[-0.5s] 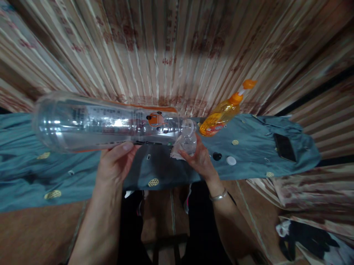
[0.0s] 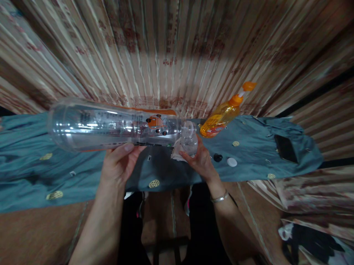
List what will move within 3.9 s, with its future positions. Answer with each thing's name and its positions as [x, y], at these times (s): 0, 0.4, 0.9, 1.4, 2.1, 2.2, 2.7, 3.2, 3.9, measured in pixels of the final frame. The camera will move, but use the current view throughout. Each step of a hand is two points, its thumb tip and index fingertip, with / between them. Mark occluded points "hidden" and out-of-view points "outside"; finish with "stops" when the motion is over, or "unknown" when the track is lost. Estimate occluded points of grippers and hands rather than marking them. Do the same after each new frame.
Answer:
left hand: [141, 141]/[126, 122] [137, 139]/[125, 127] [143, 142]/[129, 126] [138, 143]/[131, 128] [151, 142]/[142, 129] [151, 142]/[141, 128] [150, 144]/[140, 131] [152, 143]/[139, 134] [151, 144]/[138, 128]

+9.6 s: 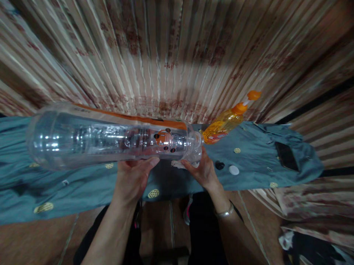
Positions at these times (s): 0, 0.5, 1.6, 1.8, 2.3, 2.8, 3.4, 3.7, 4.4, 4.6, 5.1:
large clear plastic bottle with orange label: [112, 138] [111, 138] [109, 138] [109, 138] [110, 138] [112, 137] [114, 141] [114, 141] [121, 142] stops
left hand: [160, 155]/[144, 138] [160, 156]/[143, 135] [160, 155]/[141, 136] [161, 155]/[142, 134] [161, 154]/[141, 132] [160, 155]/[140, 134] [159, 158]/[140, 132] [162, 159]/[144, 135] [153, 152]/[139, 133] [147, 153]/[138, 136] [147, 155]/[139, 139]

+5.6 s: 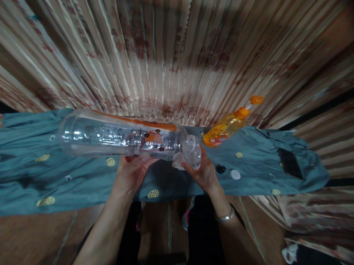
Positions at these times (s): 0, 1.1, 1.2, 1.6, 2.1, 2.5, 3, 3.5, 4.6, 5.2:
large clear plastic bottle with orange label: [122, 137] [116, 136] [115, 135] [112, 135] [108, 134] [107, 134] stops
left hand: [155, 152]/[143, 134] [158, 153]/[142, 128] [158, 153]/[142, 129] [158, 153]/[137, 125] [160, 153]/[135, 122] [160, 152]/[136, 123] [158, 152]/[134, 123] [161, 155]/[131, 119] [161, 156]/[133, 121] [164, 154]/[132, 120]

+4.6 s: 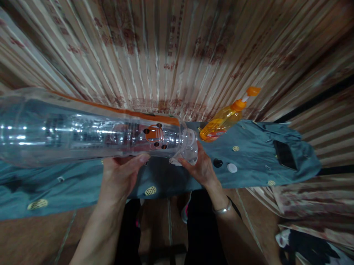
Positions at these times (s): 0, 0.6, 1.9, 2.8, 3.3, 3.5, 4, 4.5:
left hand: [153, 153]/[123, 117] [156, 152]/[122, 116] [152, 151]/[127, 121] [154, 153]/[121, 117] [155, 154]/[118, 115] [155, 153]/[118, 114] [153, 153]/[116, 113] [154, 152]/[120, 114]

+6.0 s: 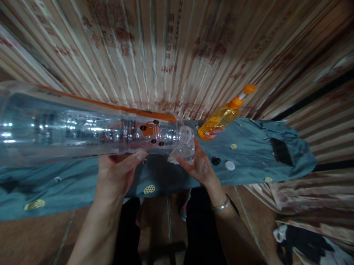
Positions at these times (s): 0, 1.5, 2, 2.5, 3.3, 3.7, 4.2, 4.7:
left hand: [153, 149]/[117, 110] [152, 152]/[115, 115] [151, 152]/[122, 118] [152, 150]/[119, 114] [152, 148]/[119, 113] [150, 147]/[124, 115] stops

